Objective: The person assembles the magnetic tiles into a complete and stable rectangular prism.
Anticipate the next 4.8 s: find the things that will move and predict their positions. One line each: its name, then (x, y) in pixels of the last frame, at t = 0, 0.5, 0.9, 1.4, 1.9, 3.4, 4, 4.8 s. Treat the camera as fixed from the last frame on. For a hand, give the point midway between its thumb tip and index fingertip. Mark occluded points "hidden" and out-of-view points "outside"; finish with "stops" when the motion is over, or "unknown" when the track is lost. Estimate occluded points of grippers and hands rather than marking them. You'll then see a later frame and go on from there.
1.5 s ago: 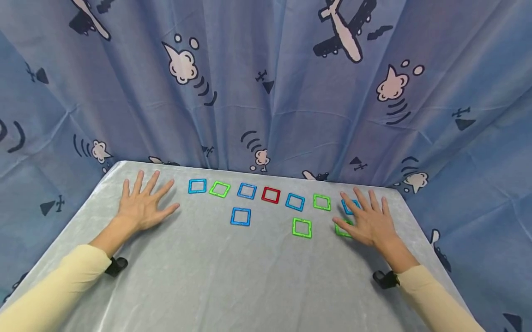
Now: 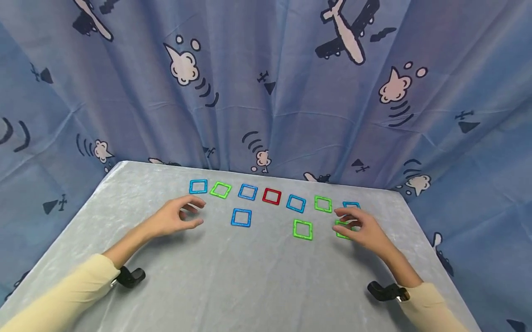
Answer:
blue square magnetic tile: (241, 218) (241, 218) (241, 218) (241, 218) (241, 218) (241, 218) (246, 219) (253, 220)
green square magnetic tile: (303, 230) (303, 230) (303, 230) (303, 230) (303, 230) (300, 223) (287, 222) (274, 222)
left hand: (214, 212) (227, 214) (238, 215) (244, 214) (248, 216) (250, 216) (256, 217) (261, 220)
right hand: (343, 219) (331, 221) (322, 225) (316, 228) (313, 231) (310, 224) (297, 223) (285, 224)

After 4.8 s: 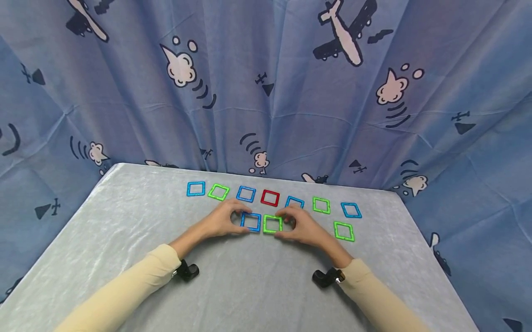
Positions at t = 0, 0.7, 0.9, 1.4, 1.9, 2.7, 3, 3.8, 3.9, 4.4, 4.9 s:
left hand: (260, 222) (260, 224) (260, 224) (259, 224) (250, 221) (235, 215) (226, 210) (205, 193) stops

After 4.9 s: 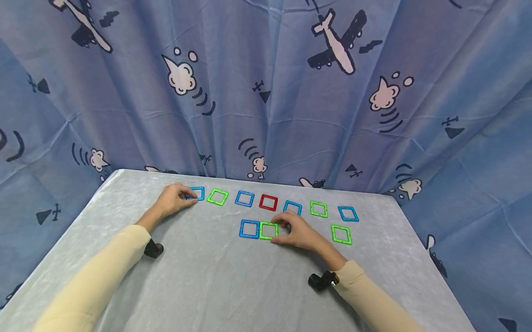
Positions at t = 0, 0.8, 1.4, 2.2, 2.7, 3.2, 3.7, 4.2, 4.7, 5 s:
blue square magnetic tile: (195, 194) (198, 194) (194, 191) (196, 196) (200, 202) (214, 203) (219, 205) (227, 210) (233, 213) (234, 216)
left hand: (206, 199) (211, 198) (207, 193) (205, 197) (211, 199) (220, 205) (228, 212) (235, 218) (239, 222) (241, 224)

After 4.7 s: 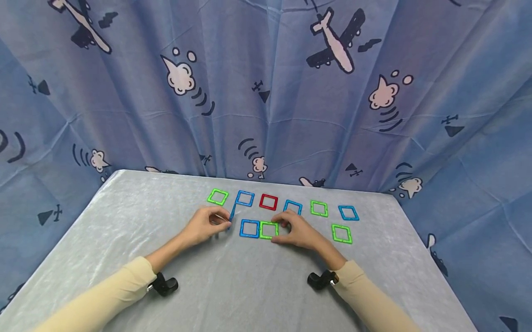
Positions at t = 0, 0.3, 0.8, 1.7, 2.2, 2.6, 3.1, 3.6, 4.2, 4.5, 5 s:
blue square magnetic tile: (233, 213) (233, 216) (237, 220) stops
left hand: (239, 221) (241, 224) (244, 227) (247, 228) (246, 225) (247, 219) stops

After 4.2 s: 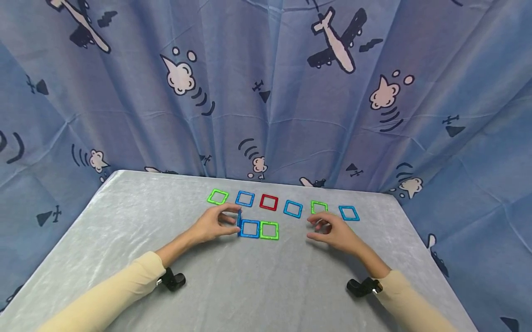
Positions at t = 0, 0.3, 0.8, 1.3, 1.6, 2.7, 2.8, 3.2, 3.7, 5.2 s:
green square magnetic tile: (342, 233) (342, 233) (342, 233) (342, 233) (342, 233) (341, 224) (338, 222) (321, 222) (307, 225) (267, 232)
right hand: (316, 228) (333, 230) (353, 238) (355, 241) (352, 242) (351, 229) (349, 227) (335, 224) (320, 220) (280, 225)

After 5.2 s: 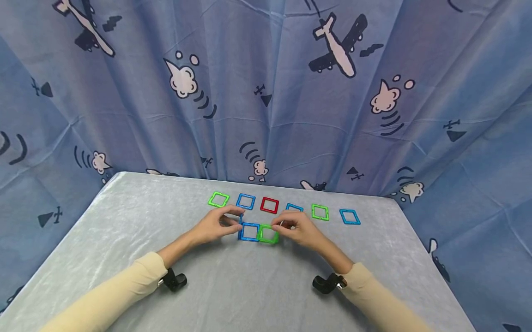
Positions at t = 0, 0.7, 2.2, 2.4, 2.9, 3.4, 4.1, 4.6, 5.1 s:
green square magnetic tile: (268, 235) (252, 237) stops
right hand: (281, 228) (264, 230) (272, 228) (279, 227) (305, 224) (317, 225) (336, 222) (344, 222) (353, 220)

